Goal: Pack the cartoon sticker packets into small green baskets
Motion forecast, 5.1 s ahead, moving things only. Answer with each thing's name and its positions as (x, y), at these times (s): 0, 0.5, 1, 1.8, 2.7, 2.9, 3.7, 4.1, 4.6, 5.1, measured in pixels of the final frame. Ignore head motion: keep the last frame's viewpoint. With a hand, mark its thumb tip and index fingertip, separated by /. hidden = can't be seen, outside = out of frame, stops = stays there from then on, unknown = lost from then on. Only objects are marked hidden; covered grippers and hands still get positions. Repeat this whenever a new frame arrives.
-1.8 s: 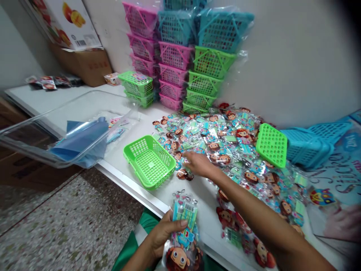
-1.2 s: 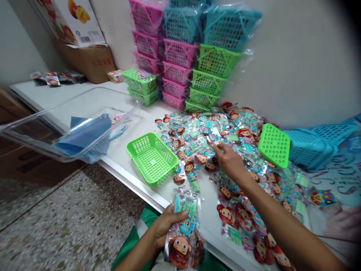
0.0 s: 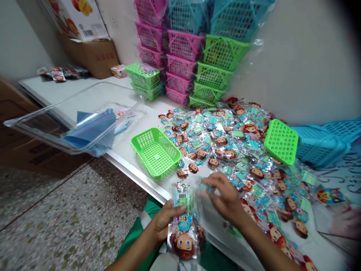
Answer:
left hand: (186, 211)/(190, 201) (179, 199)/(185, 197) (178, 207)/(181, 193) (178, 211)/(181, 195) (177, 209)/(189, 202) (182, 216)/(194, 205) unknown
right hand: (206, 190)/(200, 186) (195, 209)/(183, 206) (189, 167)/(189, 166) (191, 157)/(182, 147) (200, 222)/(194, 203) (205, 231)/(199, 214) (227, 199)/(226, 185) (244, 196)/(239, 184) (221, 220)/(221, 208) (221, 199)/(216, 202)

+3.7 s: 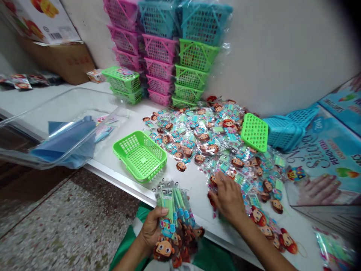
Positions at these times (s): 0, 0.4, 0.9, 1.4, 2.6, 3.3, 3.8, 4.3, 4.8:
bunch of cartoon sticker packets: (175, 224) (175, 223) (173, 226) (171, 224) (172, 219) (173, 217) (170, 211) (172, 217) (171, 217)
right hand: (213, 191)/(211, 178) (226, 185)/(221, 176) (209, 212)/(209, 201) (207, 192)/(204, 196) (184, 230)/(178, 226) (193, 158)/(187, 149) (187, 216)/(173, 208) (177, 243)/(172, 229) (168, 154)/(170, 149)

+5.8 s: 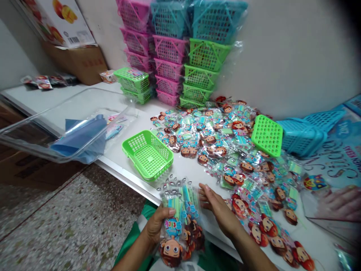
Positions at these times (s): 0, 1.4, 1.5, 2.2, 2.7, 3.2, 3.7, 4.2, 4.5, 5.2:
small green plastic basket: (148, 154) (148, 154) (148, 154) (148, 154) (148, 154) (144, 158) (151, 166) stops
bunch of cartoon sticker packets: (179, 225) (184, 223) (185, 223) (189, 210) (190, 202) (153, 147) (143, 164) (146, 163) (143, 163) (142, 164)
left hand: (176, 212)/(182, 198) (184, 208)/(188, 197) (186, 207)/(187, 198) (187, 193)/(187, 182) (165, 182)/(171, 170) (140, 173)/(150, 169) (152, 186)/(162, 180) (152, 182)/(156, 180) (151, 182)/(154, 182) (152, 183)/(154, 182)
right hand: (204, 190)/(195, 186) (201, 200)/(191, 190) (193, 211)/(187, 194) (187, 208)/(187, 192) (189, 203)/(190, 184) (158, 150)/(163, 136) (155, 168)/(150, 154) (156, 169)/(146, 153) (150, 172)/(149, 152) (146, 168)/(145, 155)

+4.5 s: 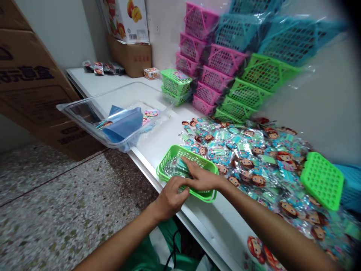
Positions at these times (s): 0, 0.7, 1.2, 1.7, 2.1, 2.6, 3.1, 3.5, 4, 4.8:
small green plastic basket: (187, 173) (186, 173) (186, 173) (186, 172) (185, 173) (180, 174) (175, 162) stops
bunch of cartoon sticker packets: hidden hidden hidden hidden hidden hidden hidden (225, 215) (206, 215) (212, 231)
left hand: (187, 193)/(190, 193) (186, 193)/(189, 193) (186, 193)/(189, 193) (185, 193)/(191, 190) (184, 191)/(192, 190) (170, 190)/(177, 191) (165, 180)/(172, 175) (226, 214)/(218, 195) (208, 201)/(205, 197) (213, 211)/(212, 202)
right hand: (183, 180)/(183, 157) (178, 173)/(178, 159) (179, 167)/(180, 158) (175, 175)/(174, 158) (175, 177)/(172, 160) (187, 151)/(190, 138) (214, 180)/(210, 171) (233, 196)/(224, 198) (222, 162)/(219, 161) (229, 200)/(226, 198)

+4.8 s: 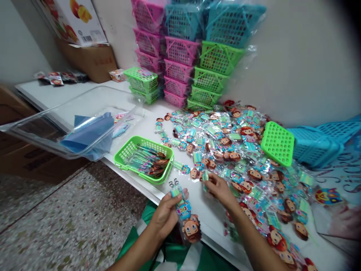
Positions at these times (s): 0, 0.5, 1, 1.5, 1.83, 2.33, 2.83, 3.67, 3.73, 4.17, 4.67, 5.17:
bunch of cartoon sticker packets: (185, 212) (177, 215) (185, 222) (203, 244) (205, 229) (194, 230) (188, 205) (180, 207) (180, 207) (190, 213) (189, 209) (184, 206)
left hand: (184, 195)/(185, 187) (177, 197)/(175, 187) (186, 205)/(186, 195) (208, 224)/(207, 218) (207, 212)/(208, 215) (197, 210)/(196, 206) (187, 191)/(186, 183) (182, 191)/(181, 187) (182, 191)/(181, 187) (194, 195)/(193, 189) (189, 198)/(188, 191) (183, 190)/(181, 182)
right hand: (203, 181)/(202, 181) (182, 173)/(182, 168) (197, 225)/(197, 236) (256, 192)/(249, 184) (211, 266)/(199, 256) (212, 191)/(210, 188) (199, 181)/(195, 187) (192, 146)/(189, 143) (192, 146)/(191, 146) (197, 160)/(192, 156) (200, 226)/(184, 222) (205, 216)/(195, 199)

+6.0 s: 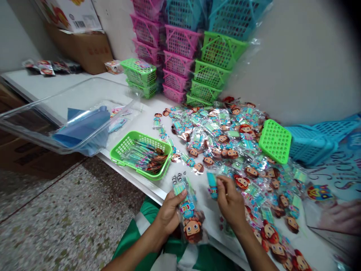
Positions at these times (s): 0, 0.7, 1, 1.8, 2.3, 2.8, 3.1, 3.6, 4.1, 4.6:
bunch of cartoon sticker packets: (187, 210) (183, 206) (184, 201) (184, 201) (184, 199) (186, 205) (183, 201) (184, 203) (179, 207) (183, 207)
single cartoon sticker packet: hidden hidden hidden hidden hidden (195, 145) (196, 164) (194, 177) stops
left hand: (187, 191)/(190, 186) (182, 187)/(181, 179) (183, 185)/(183, 178) (182, 187)/(183, 182) (183, 184)/(183, 177) (186, 189)/(186, 183) (183, 187)/(185, 180) (185, 189)/(188, 178) (180, 193)/(181, 181) (185, 192)/(187, 182)
right hand: (216, 186)/(214, 181) (194, 170)/(195, 166) (199, 173)/(196, 175) (187, 162)/(188, 164) (194, 169)/(192, 163) (194, 152)/(201, 146) (194, 166)/(197, 163) (196, 185)/(195, 192) (194, 171)/(188, 170) (203, 169)/(203, 170)

